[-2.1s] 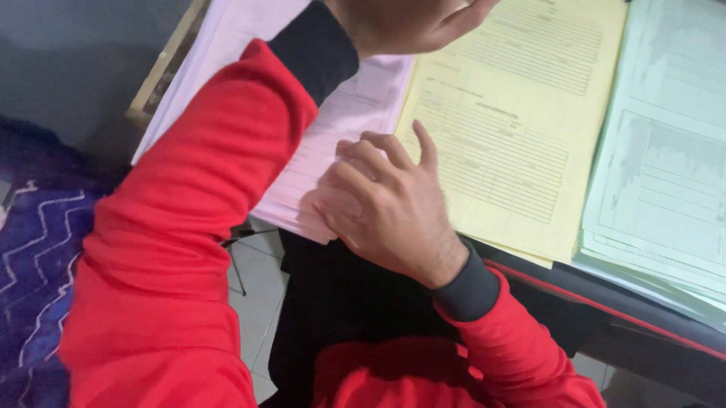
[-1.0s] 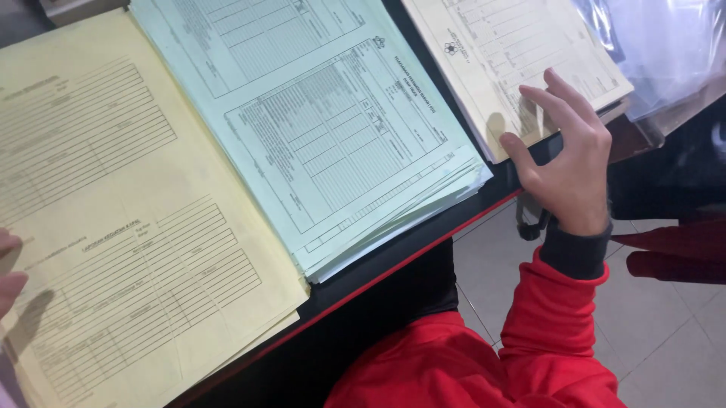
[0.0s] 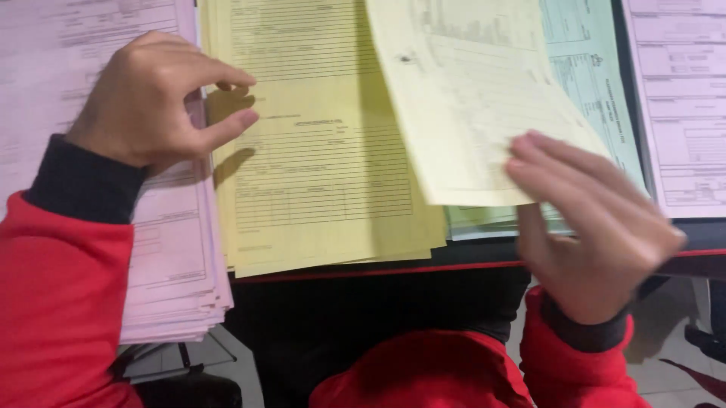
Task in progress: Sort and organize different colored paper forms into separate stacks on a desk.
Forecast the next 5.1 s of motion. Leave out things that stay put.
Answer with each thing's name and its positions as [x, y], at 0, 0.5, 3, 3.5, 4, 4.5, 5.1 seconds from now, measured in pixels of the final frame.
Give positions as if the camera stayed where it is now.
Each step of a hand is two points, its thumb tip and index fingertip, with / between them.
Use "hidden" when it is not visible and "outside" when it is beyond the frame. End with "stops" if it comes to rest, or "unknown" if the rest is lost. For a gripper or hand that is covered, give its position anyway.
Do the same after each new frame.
yellow form with round logo: [476, 79] [304, 119] [296, 143] stops
pink form with dense sections: [686, 96] [686, 96] outside outside [439, 159] [404, 72] [360, 99]
left hand: [255, 113]/[246, 90] [266, 162]/[272, 85] [272, 164]/[293, 83] [270, 163]/[291, 84] [262, 102]/[268, 52] [260, 100]/[236, 80] [269, 197]/[279, 138]
right hand: [535, 168]/[514, 165] [289, 229]/[268, 218] [692, 183]/[710, 161] outside [595, 231]/[610, 206] [563, 173]/[631, 145] [425, 156]/[413, 167]

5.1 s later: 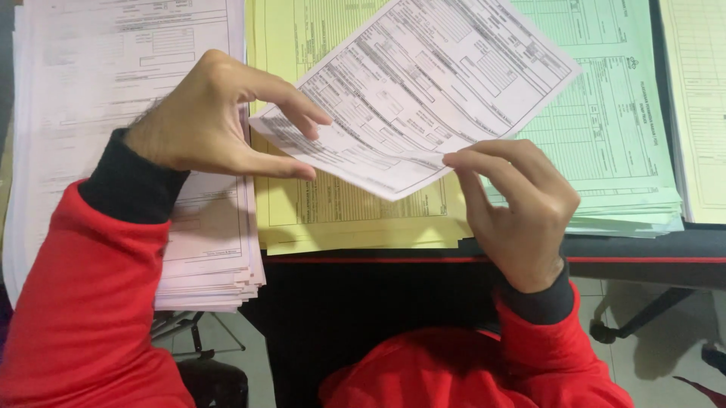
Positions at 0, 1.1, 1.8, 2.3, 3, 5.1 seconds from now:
pink form with dense sections: [420, 85] [412, 80] [140, 211] [125, 189] [122, 178] hidden
left hand: [310, 182]/[322, 125] [323, 248]/[319, 83] outside [10, 268]/outside [1, 232]/outside unknown
right hand: [465, 149]/[453, 159] [542, 127]/[571, 147] [290, 219]/[295, 246] [245, 205]/[221, 221] [193, 257]/[184, 244] [725, 198]/outside

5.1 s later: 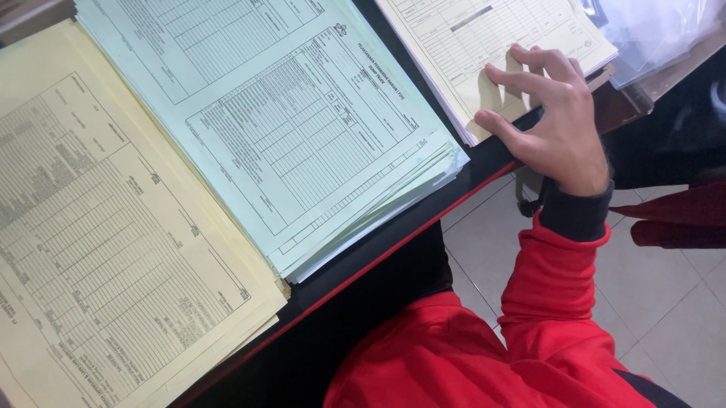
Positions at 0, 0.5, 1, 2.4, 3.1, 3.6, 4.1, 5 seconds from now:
yellow grid form with dark bar: [488, 34] [491, 21] [462, 31] [34, 219] [47, 267] [53, 278] [57, 280] [79, 256]
right hand: [478, 115]/[492, 76] [537, 70]/[526, 19] [547, 91]/[521, 48] [52, 331]/outside [230, 289]/[213, 310] [176, 341]/[181, 299] [183, 373]/[182, 329] [471, 120]/[472, 96]

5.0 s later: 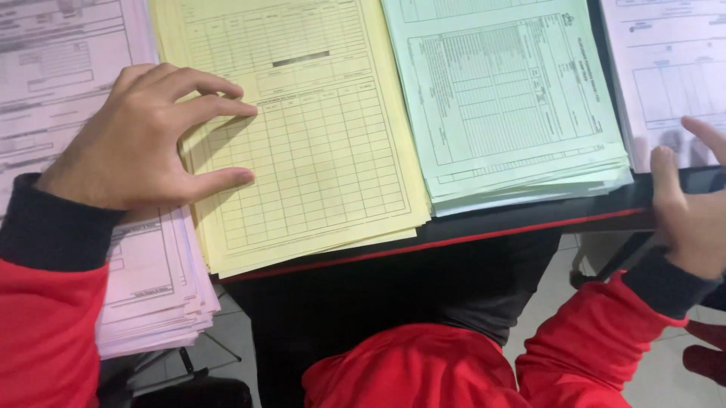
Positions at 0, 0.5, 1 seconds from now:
pink material request form: [669, 68] [721, 82] [711, 75]
right hand: [666, 148]/[681, 126] [716, 153]/outside [687, 142]/[693, 140]

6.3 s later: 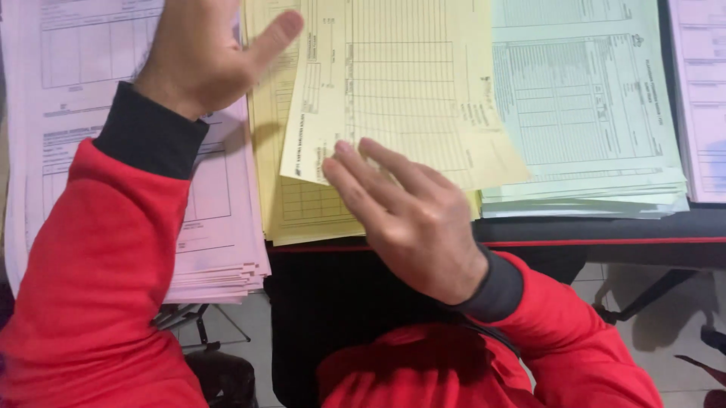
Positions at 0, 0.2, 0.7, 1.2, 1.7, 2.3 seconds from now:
yellow table form with handwriting: [403, 79] [355, 95] [367, 100] stops
pink form with blue stain: [700, 96] [700, 96] [700, 96] [700, 96] [700, 96] outside
right hand: [362, 176]/[329, 162] [319, 189]/[288, 172] [334, 237]/[334, 152] [498, 251]/[493, 222] outside outside

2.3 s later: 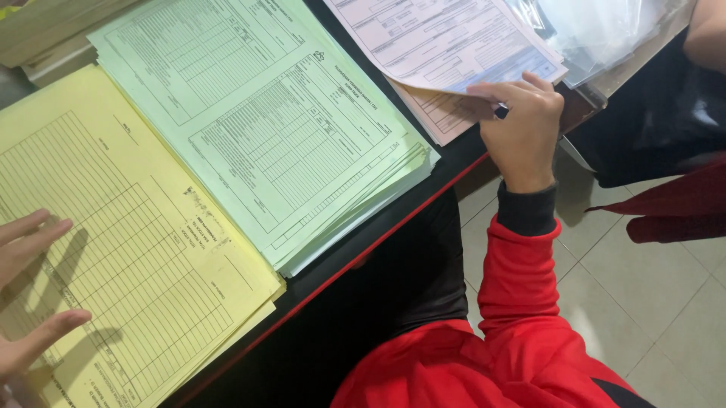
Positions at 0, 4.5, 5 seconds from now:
right hand: [482, 97]/[474, 83] [450, 112]/[451, 88] [497, 125]/[465, 103]

